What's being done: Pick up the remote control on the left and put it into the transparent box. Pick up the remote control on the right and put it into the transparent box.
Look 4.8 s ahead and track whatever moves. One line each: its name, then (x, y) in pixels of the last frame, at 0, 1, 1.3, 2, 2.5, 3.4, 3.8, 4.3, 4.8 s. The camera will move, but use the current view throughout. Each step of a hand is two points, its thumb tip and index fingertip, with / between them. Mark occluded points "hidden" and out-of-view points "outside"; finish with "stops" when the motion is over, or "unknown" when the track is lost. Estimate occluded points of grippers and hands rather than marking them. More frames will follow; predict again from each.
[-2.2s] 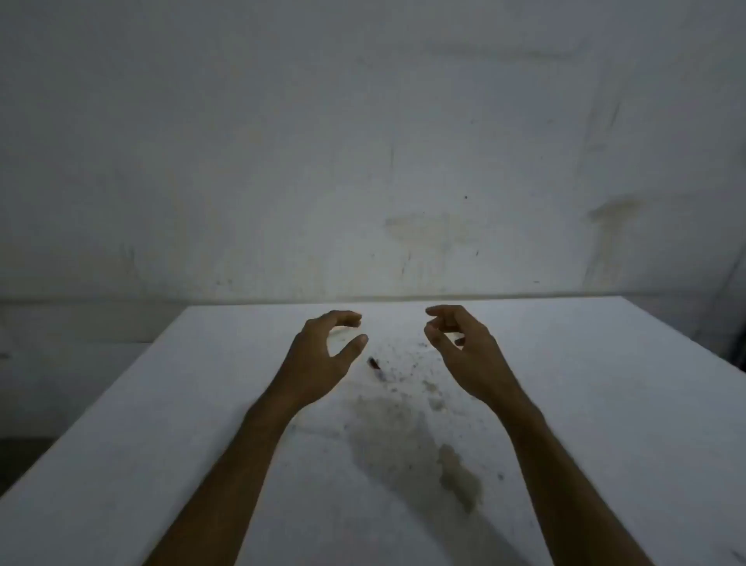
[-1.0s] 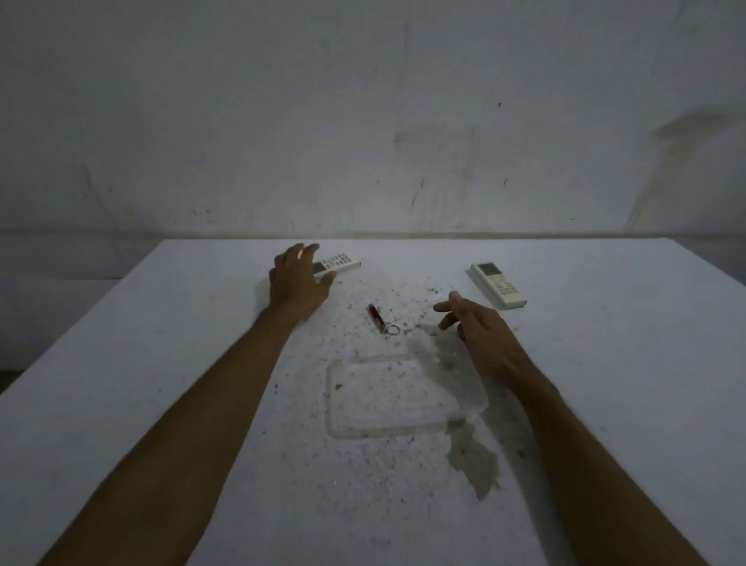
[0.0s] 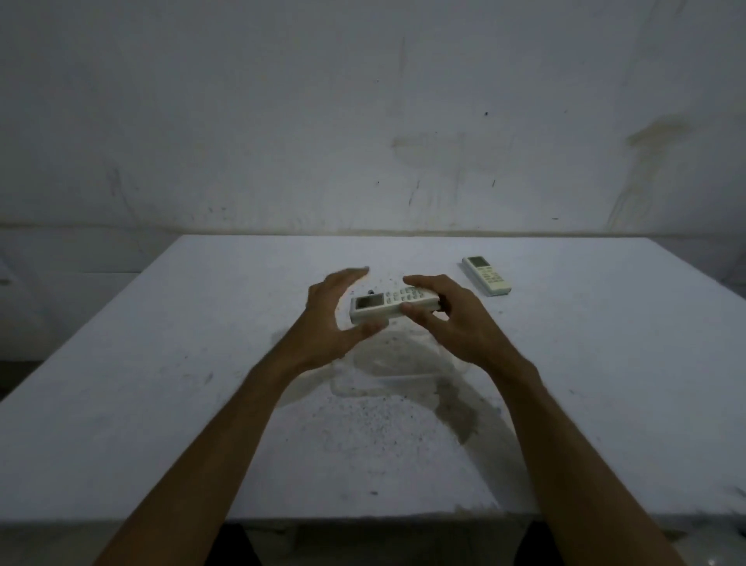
white remote control: (394, 303) (402, 341) (406, 346) stops
cream remote control: (486, 275) (486, 275) (486, 275) (488, 273) (471, 254) (407, 312) (420, 312) (399, 341) (412, 311)
left hand: (387, 321)/(368, 270) (375, 377)/(359, 313) (370, 342)/(360, 302) (446, 306)/(443, 283) (462, 258)/(445, 240) (366, 324)/(354, 280) (380, 383)/(363, 312) (377, 377)/(359, 312) (384, 343)/(378, 318)
right hand: (406, 303)/(407, 277) (404, 343)/(396, 329) (416, 331)/(411, 326) (482, 282)/(499, 272) (481, 271)/(491, 251) (403, 320)/(393, 284) (418, 323)/(418, 282) (402, 344)/(370, 295) (415, 312)/(398, 255)

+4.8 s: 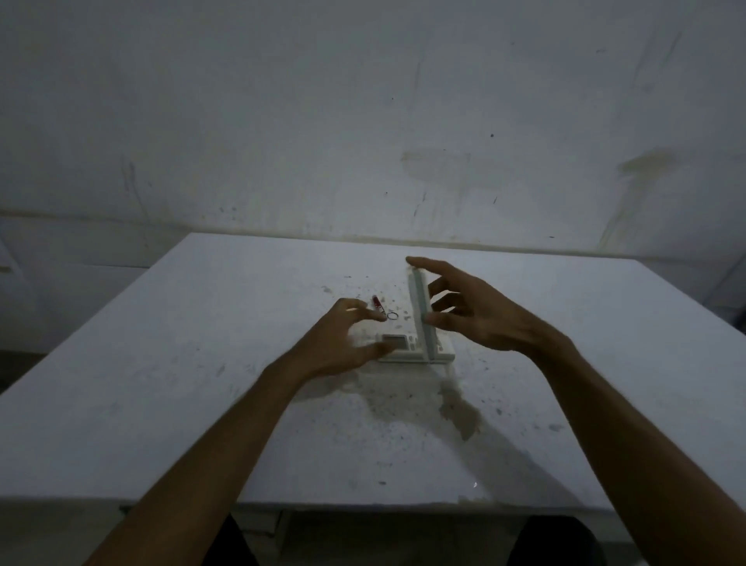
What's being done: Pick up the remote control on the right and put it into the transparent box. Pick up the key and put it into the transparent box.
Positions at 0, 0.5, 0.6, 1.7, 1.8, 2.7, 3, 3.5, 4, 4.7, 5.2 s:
white remote control: (413, 349) (407, 339) (409, 341) hidden hidden (424, 338) stops
cream remote control: (422, 313) (424, 320) (422, 323) (404, 344) (404, 343) (427, 360) stops
red key with ring: (380, 306) (380, 306) (380, 306) (380, 306) (380, 306) (389, 297) (403, 288) (380, 332) (372, 359) stops
left hand: (393, 342)/(387, 320) (396, 329)/(381, 302) (396, 356)/(378, 308) (387, 385)/(371, 309) (386, 384)/(370, 307) (386, 297)/(383, 296) (395, 289)/(400, 291) (376, 315)/(374, 300) (386, 381)/(369, 313) (393, 338)/(374, 295) (433, 292)/(411, 298)
right hand: (425, 314)/(412, 260) (428, 326)/(415, 273) (424, 326)/(405, 278) (380, 358)/(368, 343) (383, 359)/(373, 350) (441, 310)/(428, 310) (431, 282)/(426, 267) (395, 311)/(387, 315) (368, 342)/(362, 340) (415, 305)/(413, 306) (499, 323)/(514, 327)

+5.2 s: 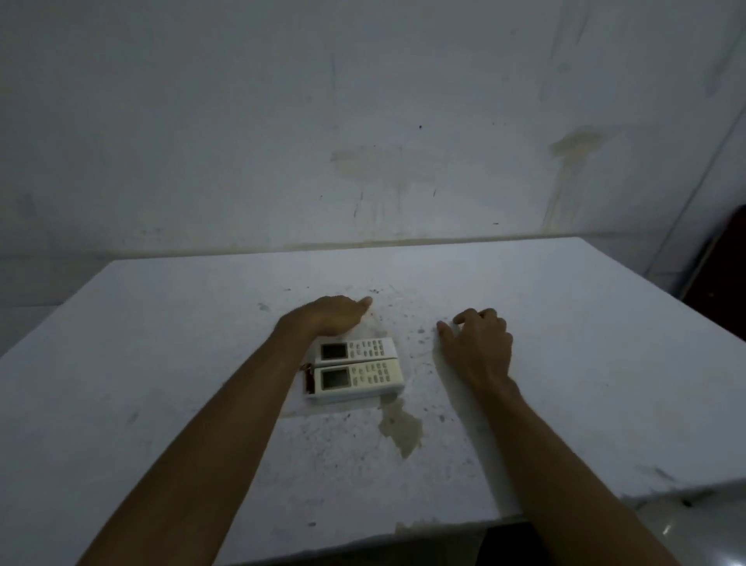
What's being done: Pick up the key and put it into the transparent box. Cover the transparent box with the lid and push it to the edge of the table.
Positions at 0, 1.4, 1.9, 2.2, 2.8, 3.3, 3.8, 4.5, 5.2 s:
transparent plastic lid: hidden (349, 353) (350, 355) (353, 358) (361, 357) stops
left hand: (371, 298)/(353, 305) (273, 321)/(288, 315) (289, 326)/(294, 327) (297, 328)/(302, 329) (390, 373)/(377, 320) (406, 382)/(385, 325) (405, 386)/(386, 324) (403, 388)/(387, 327) (395, 366)/(373, 323)
right hand: (443, 322)/(460, 323) (400, 315)/(395, 297) (388, 318)/(382, 308) (398, 325)/(389, 319) (406, 326)/(400, 326) (393, 328)/(399, 337) (417, 362)/(412, 360) (407, 343)/(406, 344) (410, 344)/(406, 360)

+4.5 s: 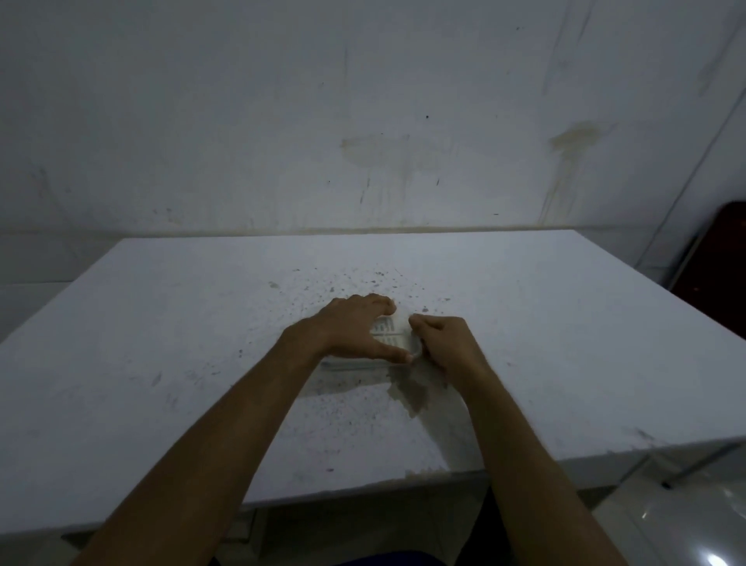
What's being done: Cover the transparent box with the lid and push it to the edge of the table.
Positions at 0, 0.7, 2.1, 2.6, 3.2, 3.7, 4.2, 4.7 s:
white remote control: (381, 327) (381, 327) (381, 327) (381, 327) (381, 327) (368, 256) (420, 219) (473, 221)
cream remote control: (387, 342) (387, 342) (387, 342) (387, 342) (387, 342) (377, 277) (428, 231) (479, 229)
transparent plastic box: (378, 347) (378, 347) (378, 347) (378, 347) (361, 341) (365, 271) (423, 224) (477, 226)
transparent plastic lid: (378, 334) (373, 332) (362, 332) (365, 332) (364, 329) (367, 265) (420, 222) (473, 223)
left hand: (410, 356)/(393, 303) (403, 336)/(380, 299) (327, 300)/(333, 301) (357, 348)/(331, 299) (365, 359)/(331, 298) (340, 265)/(316, 249) (403, 233)/(397, 232) (461, 224)/(447, 229)
right hand: (413, 317)/(411, 319) (416, 317)/(411, 333) (409, 300)/(410, 305) (395, 296)/(404, 310) (411, 315)/(413, 317) (416, 269)/(409, 267) (447, 285)/(470, 279) (446, 281)/(489, 271)

